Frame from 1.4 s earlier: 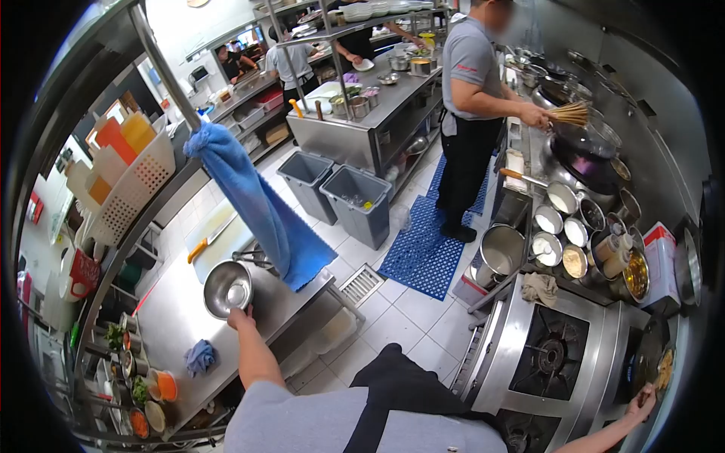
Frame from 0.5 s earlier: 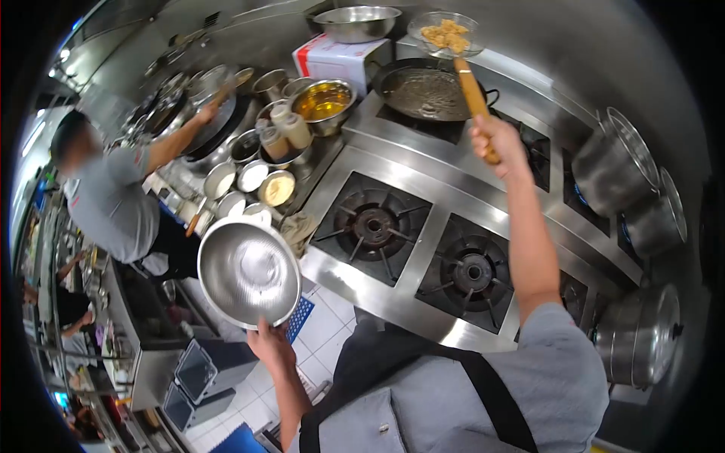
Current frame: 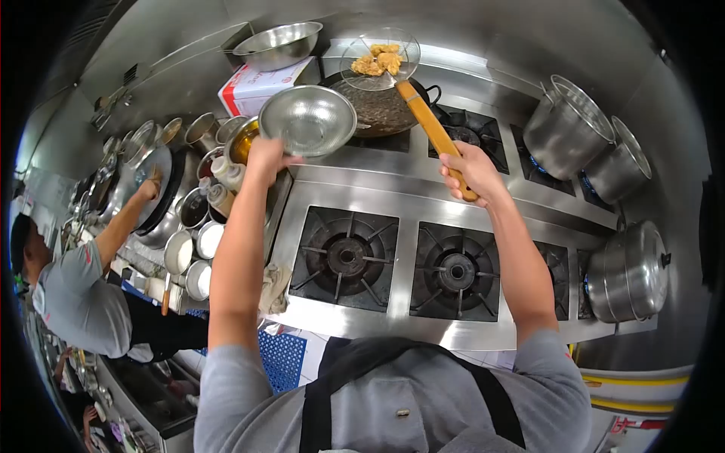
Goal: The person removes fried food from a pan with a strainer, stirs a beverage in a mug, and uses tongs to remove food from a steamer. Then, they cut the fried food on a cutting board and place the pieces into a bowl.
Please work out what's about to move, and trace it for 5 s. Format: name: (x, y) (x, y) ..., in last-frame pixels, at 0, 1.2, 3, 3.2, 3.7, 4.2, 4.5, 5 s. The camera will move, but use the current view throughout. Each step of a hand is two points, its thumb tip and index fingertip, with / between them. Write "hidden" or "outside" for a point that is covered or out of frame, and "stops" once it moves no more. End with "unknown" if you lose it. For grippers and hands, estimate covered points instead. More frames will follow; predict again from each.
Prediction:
round steel colander bowl: (307, 121) (272, 248) hidden hidden hidden hidden hidden hidden
wire strainer with wooden handle: (400, 82) (381, 94) (325, 36) (273, 27) (260, 46) stops
golden fried food pieces: (378, 60) (279, 244) hidden hidden hidden hidden hidden hidden
left hand: (282, 139)/(286, 133) (260, 287)/(259, 277) (304, 380)/(307, 380) (276, 349)/(284, 350) (124, 204)/(124, 192) (369, 325)/(374, 326) (389, 323)/(389, 323) (366, 344)/(372, 349)
right hand: (442, 152)/(445, 155) (421, 141)/(423, 145) (330, 71)/(333, 76) (284, 29)/(285, 34) (276, 140)/(266, 154) (417, 348)/(408, 355) (465, 413)/(462, 415) (464, 427)/(466, 426)

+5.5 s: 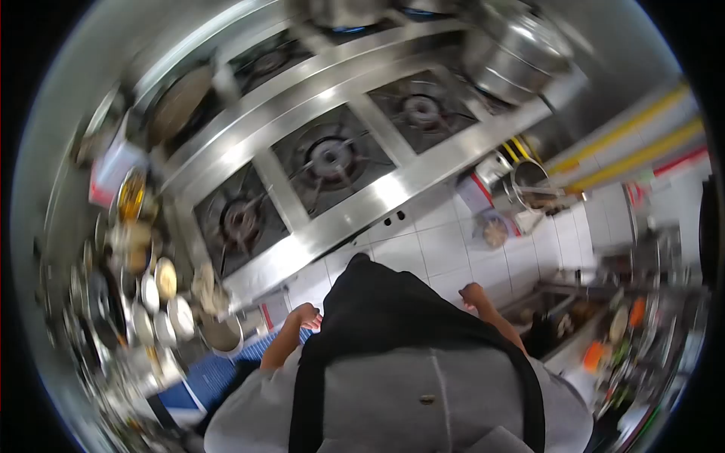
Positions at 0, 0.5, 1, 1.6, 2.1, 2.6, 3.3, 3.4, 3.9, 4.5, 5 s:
red Nescafe mug: hidden hidden hidden hidden hidden (631, 438) (611, 378) (609, 376) (608, 374) (618, 384) (625, 389)
metal spoon: hidden hidden hidden hidden hidden hidden (588, 403) (584, 405) (575, 406) (546, 421) outside
left hand: (322, 317)/(320, 317) (278, 307)/(317, 341) outside unknown
right hand: (460, 287)/(462, 297) (428, 318)/(427, 320) (396, 385)/(396, 383) (447, 433)/(448, 429) (503, 407)/(500, 406) (559, 445)/(561, 443) (622, 402)/(620, 398) (625, 405)/(622, 402) (618, 409)/(615, 406) (615, 434)/(615, 425) (619, 448)/(619, 440)

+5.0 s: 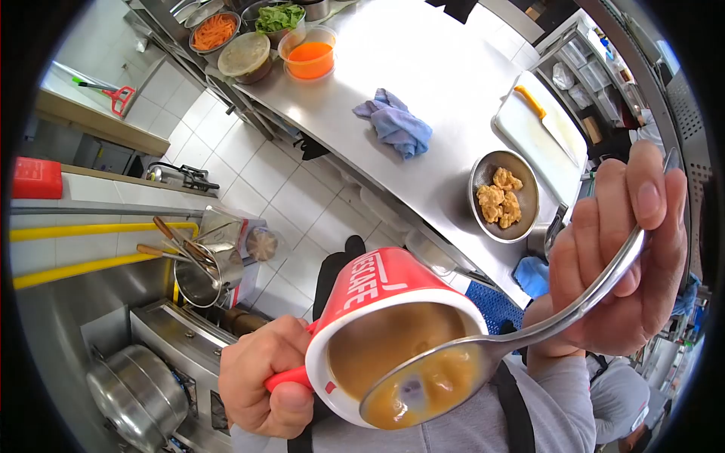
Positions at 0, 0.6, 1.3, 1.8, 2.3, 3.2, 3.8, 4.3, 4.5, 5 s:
red Nescafe mug: (391, 337) (405, 343) (414, 328) (481, 171) hidden hidden hidden hidden hidden hidden
metal spoon: (538, 332) (567, 384) (581, 344) (558, 122) hidden hidden hidden hidden hidden hidden
domed steel steamer lid: (118, 405) (118, 405) (118, 405) (118, 405) (118, 405) (118, 405) (118, 405) (118, 405) (120, 403) (125, 436)
left hand: (300, 393)/(309, 370) (282, 412)/(287, 341) (313, 369)/(314, 339) (376, 153)/(372, 226) unknown
right hand: (673, 172)/(648, 206) (691, 199)/(678, 239) (697, 197)/(681, 223) (667, 160)/(651, 143) (630, 270)/(633, 236) (636, 318)/(634, 315) (495, 264)/(485, 267) (193, 384)/(204, 382) (168, 366)/(176, 368) (137, 307)/(146, 308)

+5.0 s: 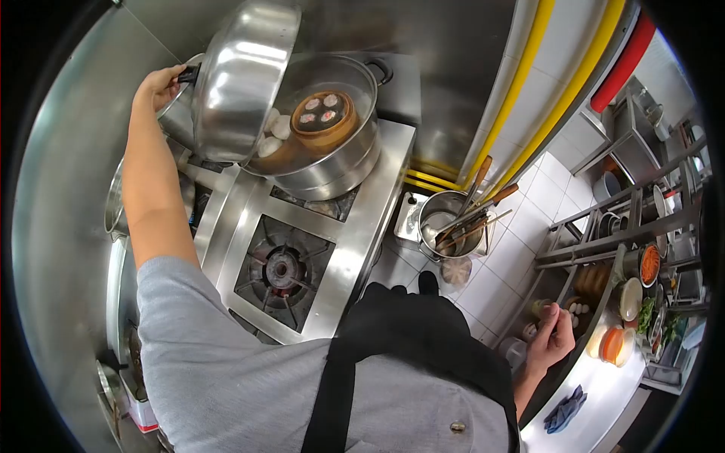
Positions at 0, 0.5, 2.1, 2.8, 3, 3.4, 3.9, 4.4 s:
domed steel steamer lid: (240, 79) (227, 83) (318, 102) hidden hidden hidden hidden hidden
left hand: (185, 61)/(180, 69) (175, 68)/(173, 75) (301, 59)/(308, 58) outside outside outside outside outside
right hand: (553, 303)/(546, 308) (554, 273)/(550, 282) (513, 401)/(508, 410) outside outside outside outside outside

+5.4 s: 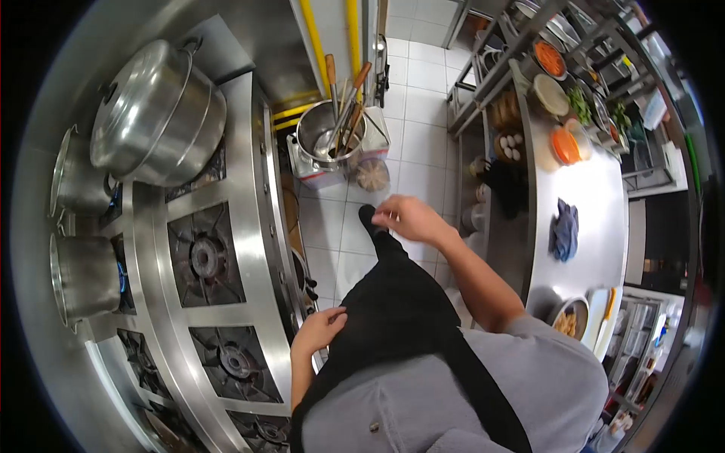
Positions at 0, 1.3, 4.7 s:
left hand: (345, 315)/(341, 307) (312, 104)/(292, 87) unknown
right hand: (377, 218)/(381, 212) (295, 73)/(293, 70) unknown

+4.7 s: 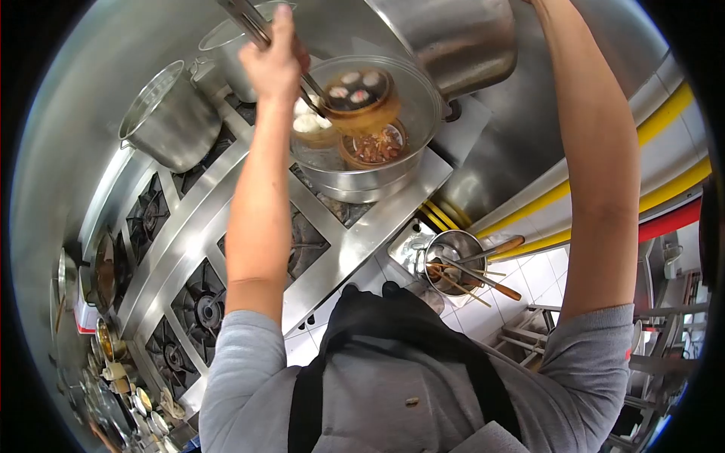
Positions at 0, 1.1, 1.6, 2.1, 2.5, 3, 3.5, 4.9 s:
domed steel steamer lid: hidden hidden hidden (423, 40) (341, 91) (335, 96) (342, 94) hidden
metal tongs: hidden hidden hidden (290, 83) (211, 282) (252, 284) (313, 309) (430, 310)

